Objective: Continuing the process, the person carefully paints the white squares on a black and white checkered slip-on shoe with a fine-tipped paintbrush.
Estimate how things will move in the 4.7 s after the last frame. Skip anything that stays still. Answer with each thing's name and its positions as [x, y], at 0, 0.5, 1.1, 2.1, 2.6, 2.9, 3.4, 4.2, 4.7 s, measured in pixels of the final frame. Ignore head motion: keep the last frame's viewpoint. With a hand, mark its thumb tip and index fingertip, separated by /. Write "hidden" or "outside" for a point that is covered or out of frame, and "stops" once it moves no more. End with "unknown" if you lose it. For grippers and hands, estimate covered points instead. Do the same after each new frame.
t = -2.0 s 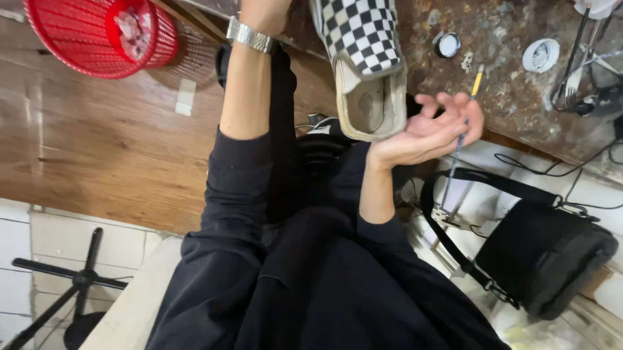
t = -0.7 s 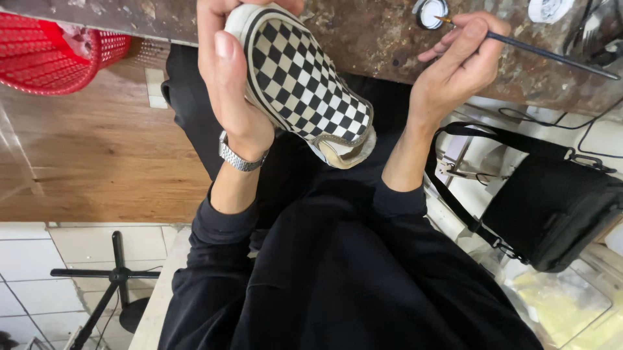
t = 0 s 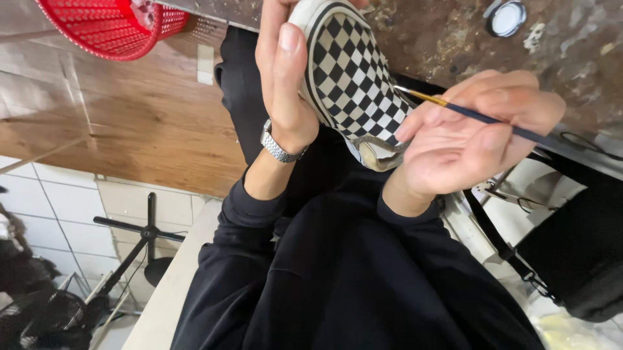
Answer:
fine-tipped blue paintbrush: [511, 129] [480, 148] [474, 144] [473, 138] [475, 135] [477, 131] [476, 135] stops
left hand: [294, 33]/outside [292, 29]/[324, 10] [292, 32]/[298, 55] [292, 31]/[302, 52] [292, 31]/[302, 50] [292, 30]/[300, 52] [293, 31]/[299, 52] [292, 33]/[299, 54] [292, 31]/[303, 51]
right hand: [508, 121]/[480, 98] [443, 122]/[428, 117] [426, 117]/[412, 114] [431, 111]/[413, 105] [432, 108]/[413, 105] [435, 105]/[415, 101] [433, 109]/[412, 107] [435, 107]/[415, 103] [430, 112]/[411, 109]

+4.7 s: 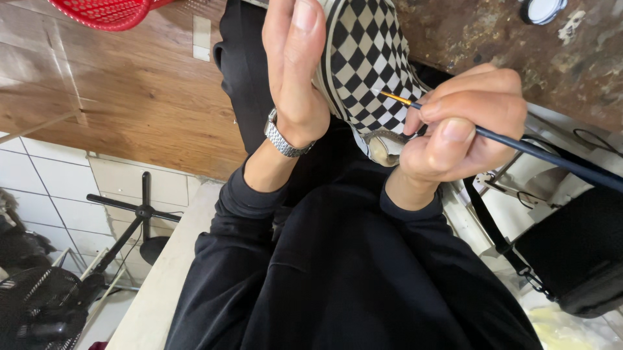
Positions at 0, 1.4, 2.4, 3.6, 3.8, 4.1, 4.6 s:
right hand: [465, 112]/[438, 106] [464, 113]/[440, 105] [473, 115]/[446, 106] [468, 111]/[443, 103] [466, 113]/[440, 105] [466, 109]/[438, 100] [475, 103]/[446, 96]

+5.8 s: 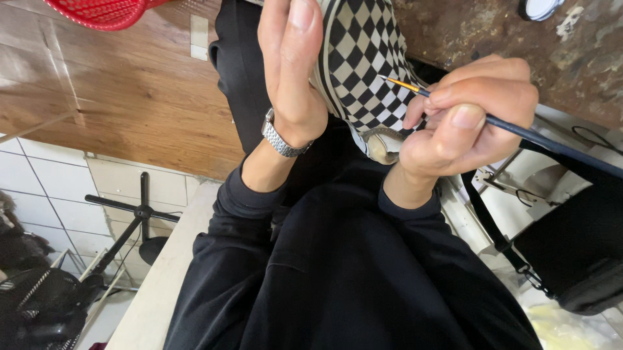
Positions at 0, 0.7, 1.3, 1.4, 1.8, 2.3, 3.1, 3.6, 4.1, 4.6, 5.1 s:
black and white checkered slip-on shoe: [366, 69] [362, 104] [320, 148] [327, 133] [322, 142] [351, 96] [279, 37] [289, 22] [371, 73] [384, 63] [324, 13]
fine-tipped blue paintbrush: [514, 129] outside outside outside outside outside outside outside outside outside outside
left hand: [308, 6]/[316, 31] [267, 4]/outside [169, 86]/[237, 123] [176, 62]/[245, 96] [203, 112]/[272, 132] [265, 28]/[345, 11] [50, 41]/outside [183, 174]/[128, 63] [252, 150]/[310, 134] [303, 102]/[395, 96] [249, 57]/[371, 43]
right hand: [475, 98]/[447, 92] outside outside outside outside outside outside outside outside outside outside

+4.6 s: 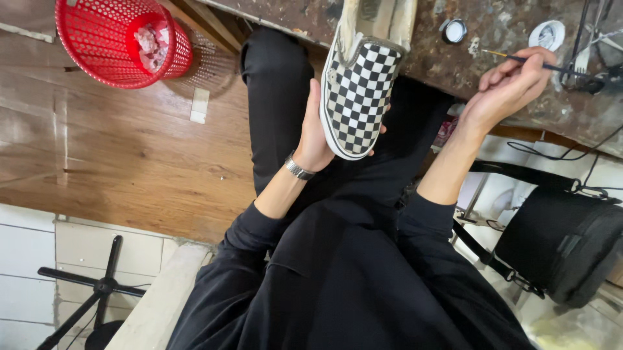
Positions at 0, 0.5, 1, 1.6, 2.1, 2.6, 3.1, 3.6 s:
black and white checkered slip-on shoe: [366, 66] [327, 31] [326, 49] [328, 56] [338, 64] [342, 61] [366, 36] [366, 30]
fine-tipped blue paintbrush: [543, 65] [545, 45] [540, 43] [516, 36] [513, 43] [512, 40] [482, 26] [478, 25]
left hand: [314, 83]/[376, 85] [283, 44]/[359, 41] [287, 62]/[356, 51] [288, 66]/[360, 54] [292, 72]/[318, 48] [319, 85]/[313, 60] [374, 112]/[361, 118] outside/[315, 5]
right hand: [538, 60]/[516, 62] [524, 34]/[519, 31] [502, 30]/[488, 33] [491, 28]/[485, 26] [519, 49]/[508, 39] [524, 43]/[506, 42] [464, 26]/[448, 28] [454, 17]/[433, 27]

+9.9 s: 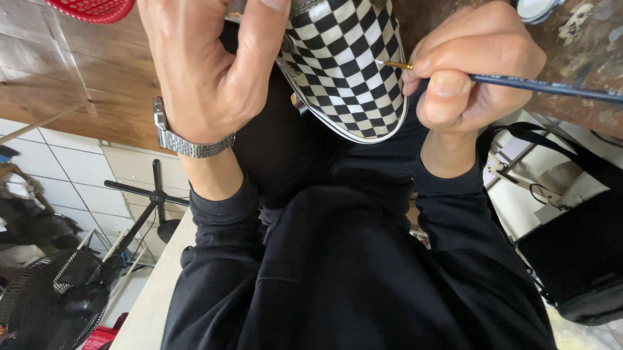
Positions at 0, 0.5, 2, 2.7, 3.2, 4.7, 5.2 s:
fine-tipped blue paintbrush: [508, 83] [523, 82] [555, 66] [525, 73] [524, 67] [524, 54] [605, 63]
right hand: [446, 68]/[423, 56] [461, 71]/[432, 59] [529, 65]/[491, 50] [478, 61]/[444, 55] [475, 57]/[443, 52] [472, 48]/[438, 46] [617, 78]/[620, 56]

